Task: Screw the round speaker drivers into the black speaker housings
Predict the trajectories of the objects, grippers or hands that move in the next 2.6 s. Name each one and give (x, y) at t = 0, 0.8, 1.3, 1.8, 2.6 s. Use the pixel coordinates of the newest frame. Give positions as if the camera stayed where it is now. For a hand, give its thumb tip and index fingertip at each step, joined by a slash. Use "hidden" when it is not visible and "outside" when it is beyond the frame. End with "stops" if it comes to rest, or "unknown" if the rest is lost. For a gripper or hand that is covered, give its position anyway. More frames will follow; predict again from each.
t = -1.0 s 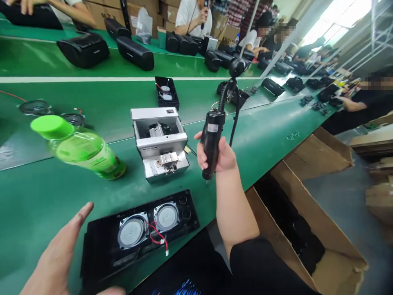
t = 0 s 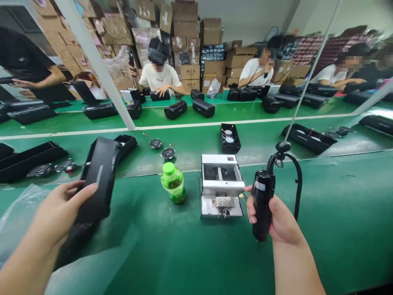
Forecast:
black speaker housing with two drivers: (123, 147) (123, 147) (119, 144) (167, 141) (204, 139)
right hand: (270, 196)/(246, 190) (272, 197)/(246, 192) (272, 198)/(246, 194) (269, 201)/(243, 195) (265, 205)/(238, 198)

